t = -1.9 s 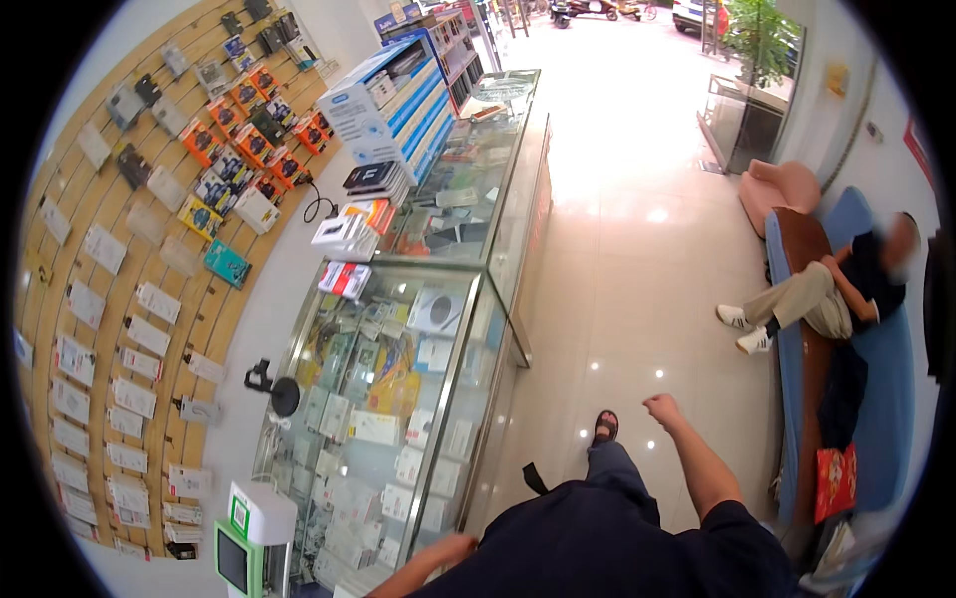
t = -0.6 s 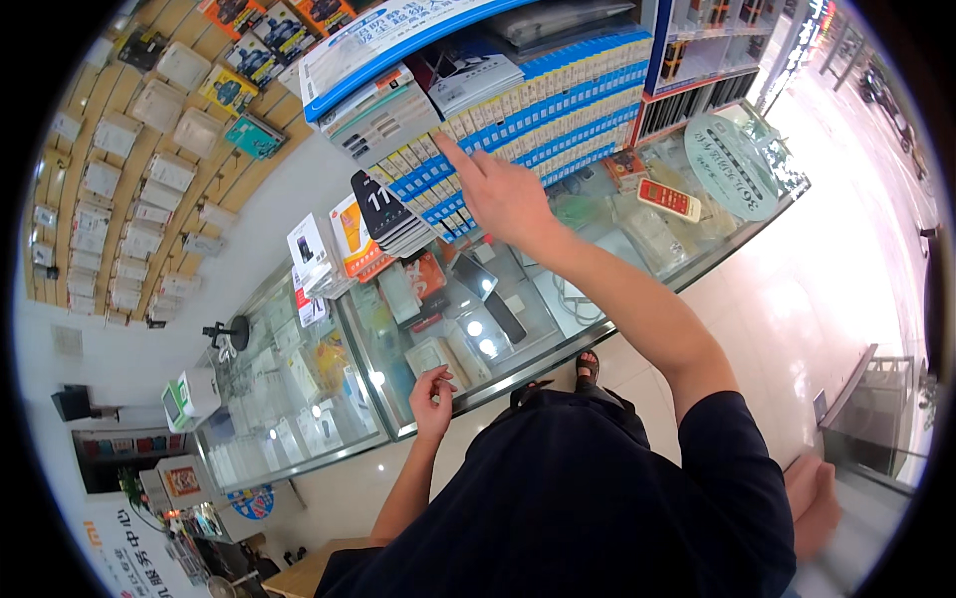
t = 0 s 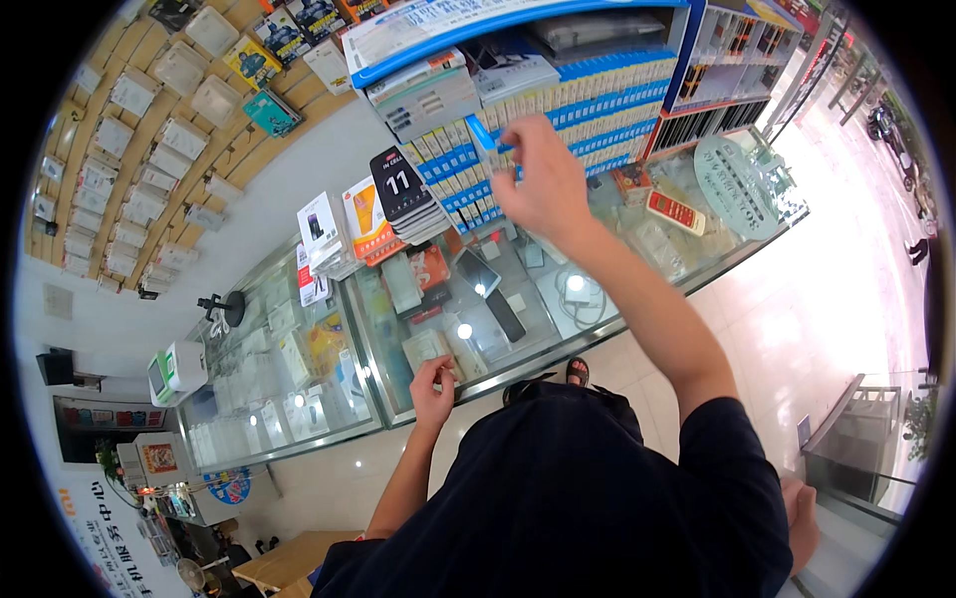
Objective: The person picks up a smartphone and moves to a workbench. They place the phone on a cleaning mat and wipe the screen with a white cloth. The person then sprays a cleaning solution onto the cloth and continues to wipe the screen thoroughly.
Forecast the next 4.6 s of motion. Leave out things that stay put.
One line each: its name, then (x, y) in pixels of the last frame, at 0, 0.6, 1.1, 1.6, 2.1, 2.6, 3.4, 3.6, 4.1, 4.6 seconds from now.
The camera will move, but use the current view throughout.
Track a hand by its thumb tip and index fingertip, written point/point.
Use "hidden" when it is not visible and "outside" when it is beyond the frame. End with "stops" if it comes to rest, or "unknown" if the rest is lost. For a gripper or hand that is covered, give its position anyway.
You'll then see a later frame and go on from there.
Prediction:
blue and white screen protector box: (482, 142) (523, 309) (549, 346) (572, 344) (575, 354) (574, 351) (585, 348) (581, 339) (567, 340) (559, 346)
screen protector in white sleeve: hidden hidden hidden hidden hidden hidden hidden hidden (533, 341) (511, 314)
left hand: (444, 371)/(449, 356) (451, 280)/(497, 274) (520, 346)/(540, 333) (516, 336)/(524, 306) (524, 348)/(535, 328) (522, 346)/(530, 341) (533, 332)/(542, 325) (527, 329)/(561, 334) (530, 341)/(535, 340) (495, 320)/(502, 319)
right hand: (500, 164)/(505, 134) (585, 343)/(575, 320) (571, 383)/(581, 297) (557, 387)/(546, 317) (564, 394)/(551, 327) (563, 393)/(564, 315) (578, 386)/(576, 313) (590, 371)/(561, 310) (589, 380)/(566, 305) (561, 377)/(579, 306)

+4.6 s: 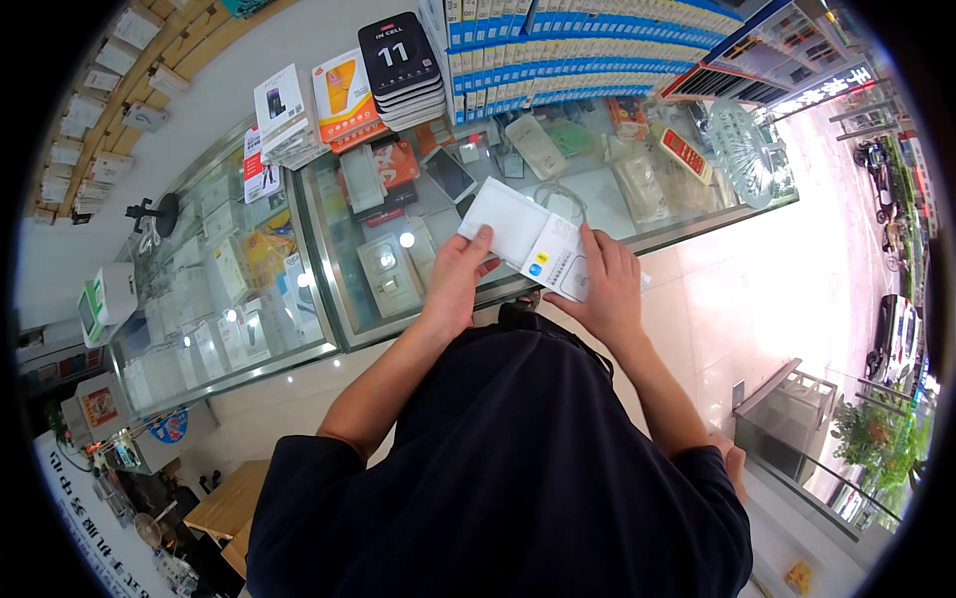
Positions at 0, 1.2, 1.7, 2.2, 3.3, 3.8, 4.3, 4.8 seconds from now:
blue and white screen protector box: (581, 266) (382, 331) hidden hidden hidden hidden hidden hidden
screen protector in white sleeve: (506, 223) (273, 410) (196, 473) (163, 480) (135, 464) stops
left hand: (488, 228)/(494, 228) (310, 439)/(306, 428) (224, 485)/(225, 482) (175, 486)/(177, 482) (141, 468)/(144, 464) (140, 476)/(142, 472) (135, 476)/(135, 471) (133, 470)/(127, 464)
right hand: (554, 301)/(589, 226) (267, 399)/(268, 394) (189, 469)/(193, 468) (158, 477)/(161, 476) (133, 459)/(136, 458) (133, 466)/(135, 464) (135, 470)/(136, 467) (136, 464)/(135, 459)

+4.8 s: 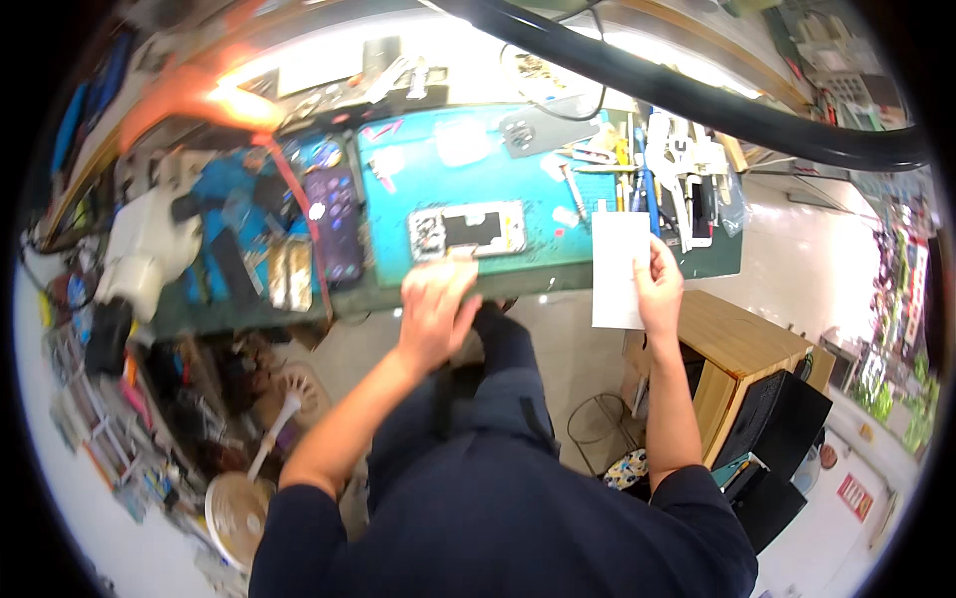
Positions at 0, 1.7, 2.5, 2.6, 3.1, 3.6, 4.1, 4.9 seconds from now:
screen protector in white sleeve: (620, 269) (666, 196) stops
dark green phone back cover: (548, 130) (521, 251) (536, 200) (536, 195) (496, 218) (486, 220) stops
left hand: (474, 301)/(472, 270) (496, 352)/(448, 237) (439, 295)/(375, 244) (429, 284)/(370, 242) (446, 273)/(393, 209) (444, 268)/(404, 200) (442, 266)/(407, 200) (441, 267)/(412, 202)
right hand: (638, 253)/(641, 235) (552, 280)/(522, 262) (555, 252)/(540, 213) (555, 244)/(541, 205) (522, 247)/(496, 209) stops

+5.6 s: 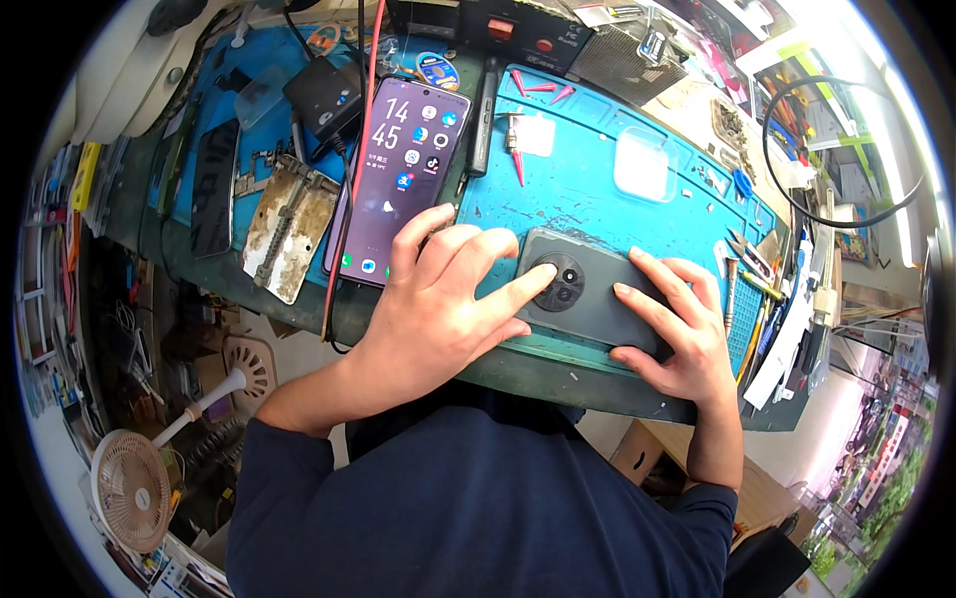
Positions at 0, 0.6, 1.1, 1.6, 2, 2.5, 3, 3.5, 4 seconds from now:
dark green phone back cover: (593, 293) (593, 291) (593, 294) (598, 293) (600, 290) (601, 293) (609, 294) stops
smartphone body with black screen: (592, 298) (592, 298) (595, 297) (606, 301) (609, 299) (616, 303) (626, 304) stops
left hand: (512, 331)/(549, 272) (509, 330)/(544, 274) (510, 329)/(540, 275) (544, 335)/(566, 268) (550, 320)/(573, 258) (553, 323)/(566, 256) (562, 325)/(599, 273) (565, 320)/(617, 289) (584, 324)/(636, 279)
right hand: (621, 351)/(624, 288) (620, 352)/(623, 287) (618, 354)/(621, 288) (675, 357)/(687, 317) (656, 375)/(675, 343) (640, 383)/(662, 336) (629, 390)/(650, 339) (621, 397)/(637, 346) (621, 399)/(636, 346)

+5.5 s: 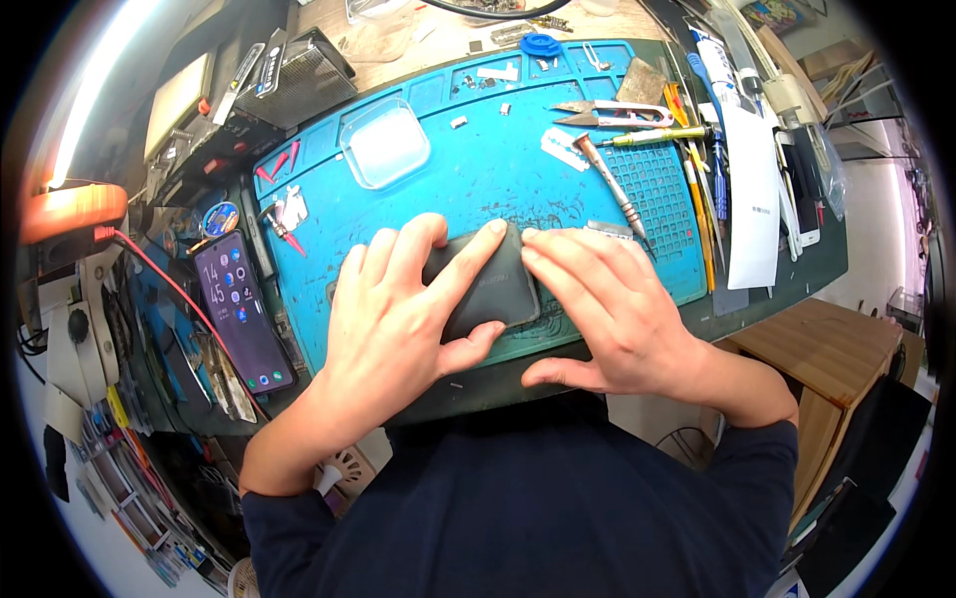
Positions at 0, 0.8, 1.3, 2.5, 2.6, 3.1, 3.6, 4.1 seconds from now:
dark green phone back cover: (453, 287) (451, 288) (450, 292) (451, 292) (452, 292) (432, 288) hidden hidden
smartphone body with black screen: (453, 290) (450, 291) (450, 295) (451, 295) (452, 295) (433, 291) (431, 260) (483, 328)
left hand: (476, 329)/(496, 231) (480, 331)/(497, 234) (459, 340)/(439, 257) (432, 352)/(432, 267) (432, 352)/(431, 267) (438, 336)/(433, 276) (349, 391)/(240, 220) (476, 329)/(487, 285)
right hand: (535, 371)/(536, 256) (523, 353)/(532, 239) (524, 341)/(532, 240) (533, 309)/(500, 247) (532, 309)/(500, 246) (522, 316)/(490, 290) (511, 297)/(499, 256) (642, 315)/(618, 296)

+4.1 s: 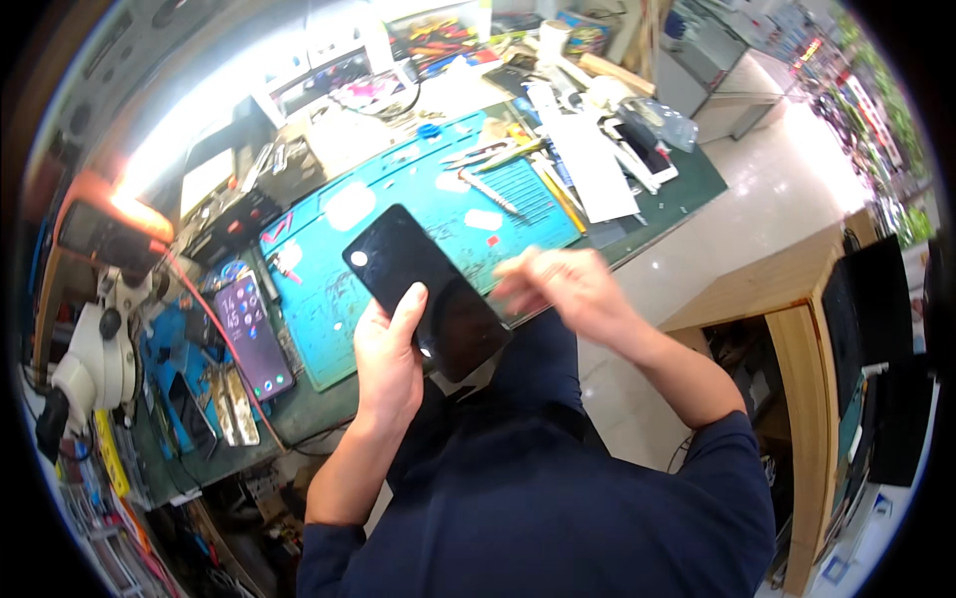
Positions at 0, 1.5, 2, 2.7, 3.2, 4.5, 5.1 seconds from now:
screen protector in white sleeve: (593, 167) (655, 597) outside outside (427, 594) hidden outside
smartphone body with black screen: (426, 293) (631, 575) outside outside outside outside outside
left hand: (419, 288)/(423, 268) (635, 576)/(644, 567) outside outside outside outside outside
right hand: (528, 254)/(516, 259) outside outside outside outside/(420, 592) outside outside

